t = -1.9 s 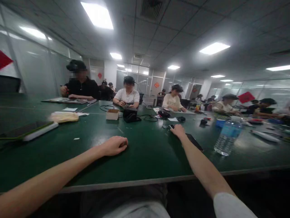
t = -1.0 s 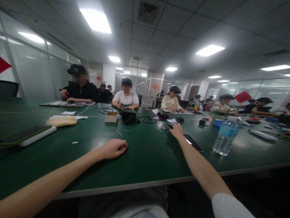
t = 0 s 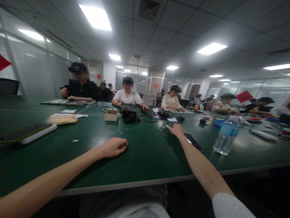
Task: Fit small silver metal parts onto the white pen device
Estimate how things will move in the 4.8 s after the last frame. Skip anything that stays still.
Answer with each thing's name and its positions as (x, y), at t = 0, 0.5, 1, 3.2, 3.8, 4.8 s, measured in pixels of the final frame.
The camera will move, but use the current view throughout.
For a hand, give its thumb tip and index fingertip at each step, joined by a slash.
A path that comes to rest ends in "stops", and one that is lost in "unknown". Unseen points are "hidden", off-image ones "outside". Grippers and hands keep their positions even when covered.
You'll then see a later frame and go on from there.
white pen device with black panel: (169, 127) (168, 126) (169, 124) (175, 125) (182, 135) (181, 136)
right hand: (168, 126)/(172, 128) (169, 126)/(172, 129) (171, 124)/(173, 128) (178, 123)/(179, 127) stops

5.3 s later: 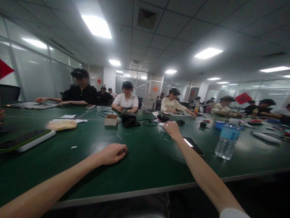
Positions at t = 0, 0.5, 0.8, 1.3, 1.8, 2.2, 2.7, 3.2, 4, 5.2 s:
white pen device with black panel: (161, 141) (129, 143) (124, 147) (126, 154) (127, 158) (128, 158) (128, 159) (128, 160) stops
left hand: (125, 154)/(126, 154) (124, 148)/(125, 146) (121, 146)/(124, 145) (121, 148)/(124, 147) (121, 147)/(125, 146) (122, 148)/(123, 147) (122, 148)/(123, 149) (123, 149)/(122, 151) stops
right hand: (165, 124)/(167, 126) (131, 141)/(133, 141) (123, 157)/(126, 154) (122, 174)/(124, 166) (135, 146)/(133, 143) (131, 148)/(130, 147) (132, 148)/(132, 148) (131, 149)/(132, 149) stops

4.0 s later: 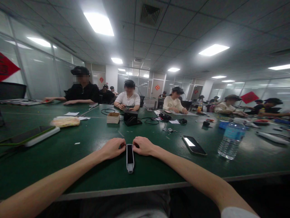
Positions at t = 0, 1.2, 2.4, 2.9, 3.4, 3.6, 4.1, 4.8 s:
pile of small silver metal parts: (169, 130) (169, 130) (169, 130) (166, 131) (165, 130) (164, 130) (157, 130) (147, 138)
right hand: (132, 148)/(134, 147) (134, 147)/(133, 148) (170, 128)/(177, 129) (172, 129)/(174, 127) (167, 128)/(171, 126) (166, 128)/(169, 127) (156, 130)/(157, 129) (145, 141)/(145, 136)

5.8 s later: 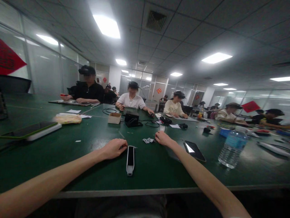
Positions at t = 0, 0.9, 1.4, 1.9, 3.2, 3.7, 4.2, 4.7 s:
right hand: (156, 138)/(156, 138) (157, 142)/(159, 143) (157, 142)/(159, 143) (158, 142)/(159, 143) (137, 148)/(136, 148) (138, 150)/(135, 149) stops

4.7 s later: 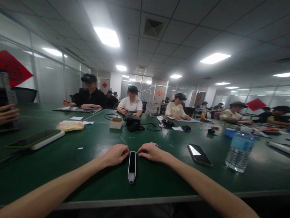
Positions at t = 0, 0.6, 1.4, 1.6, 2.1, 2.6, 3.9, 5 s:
right hand: (139, 156)/(137, 154) (139, 155)/(136, 154) (137, 155)/(137, 154) (137, 155)/(137, 154) (137, 155)/(137, 154) (137, 155)/(137, 154) (143, 150)/(143, 150) (163, 147)/(161, 147)

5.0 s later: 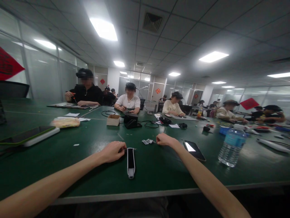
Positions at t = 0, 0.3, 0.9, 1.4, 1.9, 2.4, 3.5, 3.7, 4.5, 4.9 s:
tiny silver metal part: hidden hidden (154, 142) (154, 142) (154, 140) (140, 142) (132, 149) (127, 146) (124, 148) hidden
left hand: (124, 151)/(125, 151) (124, 151)/(125, 151) (124, 151)/(125, 151) (124, 151)/(125, 150) (124, 151)/(125, 150) (124, 148)/(126, 147) (130, 150)/(128, 152) (126, 148)/(125, 148) (123, 148)/(121, 150) (123, 148)/(122, 150)
right hand: (160, 144)/(158, 144) (158, 144)/(158, 145) (156, 143)/(157, 142) (156, 142)/(157, 140) (157, 138)/(158, 138) (141, 143)/(141, 145) (134, 148)/(133, 151) (136, 144)/(135, 146) (138, 146)/(138, 148) (137, 147)/(138, 149)

